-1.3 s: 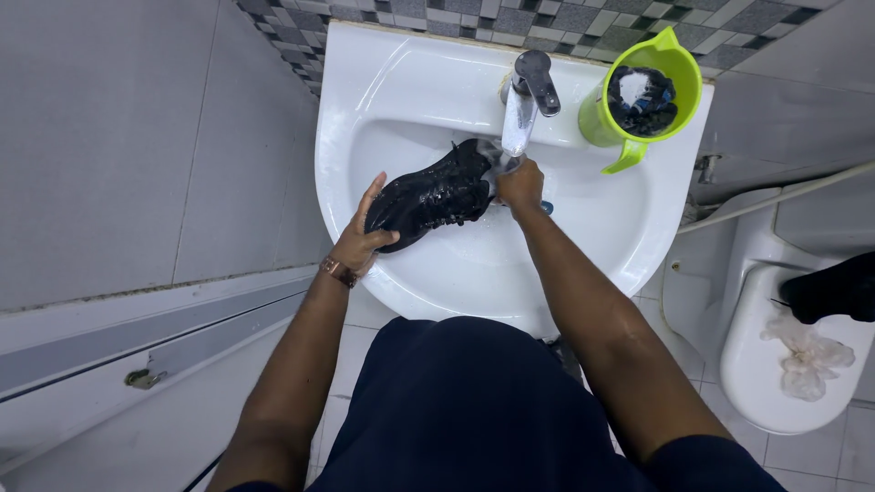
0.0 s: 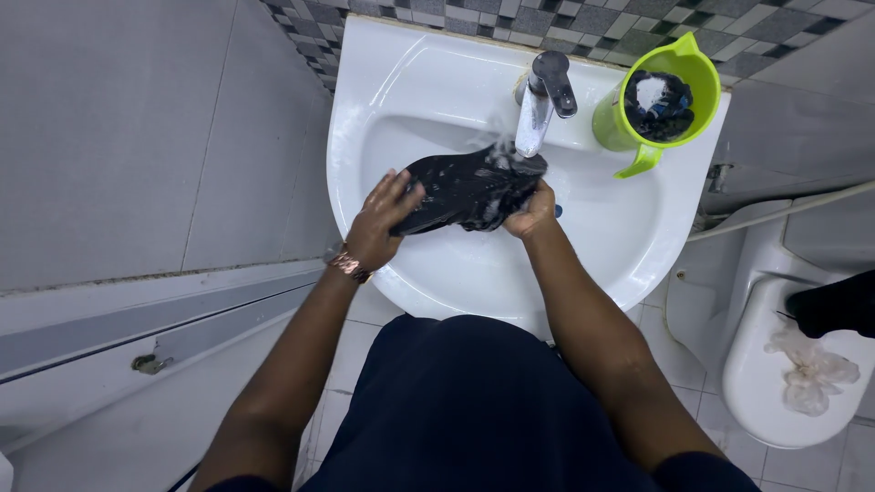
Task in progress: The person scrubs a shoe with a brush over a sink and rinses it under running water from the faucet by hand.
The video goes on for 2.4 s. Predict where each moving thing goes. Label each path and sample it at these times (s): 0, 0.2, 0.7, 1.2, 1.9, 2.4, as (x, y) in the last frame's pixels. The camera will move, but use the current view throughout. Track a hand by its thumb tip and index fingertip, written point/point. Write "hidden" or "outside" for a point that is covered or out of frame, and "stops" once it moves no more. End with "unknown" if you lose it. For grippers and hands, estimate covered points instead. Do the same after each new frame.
wet black sneaker: (468, 191) (479, 186) (463, 190) (455, 189) (447, 185) (476, 189)
left hand: (399, 230)/(422, 188) (410, 209)/(405, 175) (379, 163)/(384, 163) (408, 206)/(400, 179) (401, 179)/(382, 157) (431, 187)/(418, 175)
right hand: (527, 174)/(502, 164) (548, 171)/(530, 153) (520, 176)/(519, 159) (521, 159)/(514, 161) (526, 173)/(529, 161) (546, 170)/(550, 152)

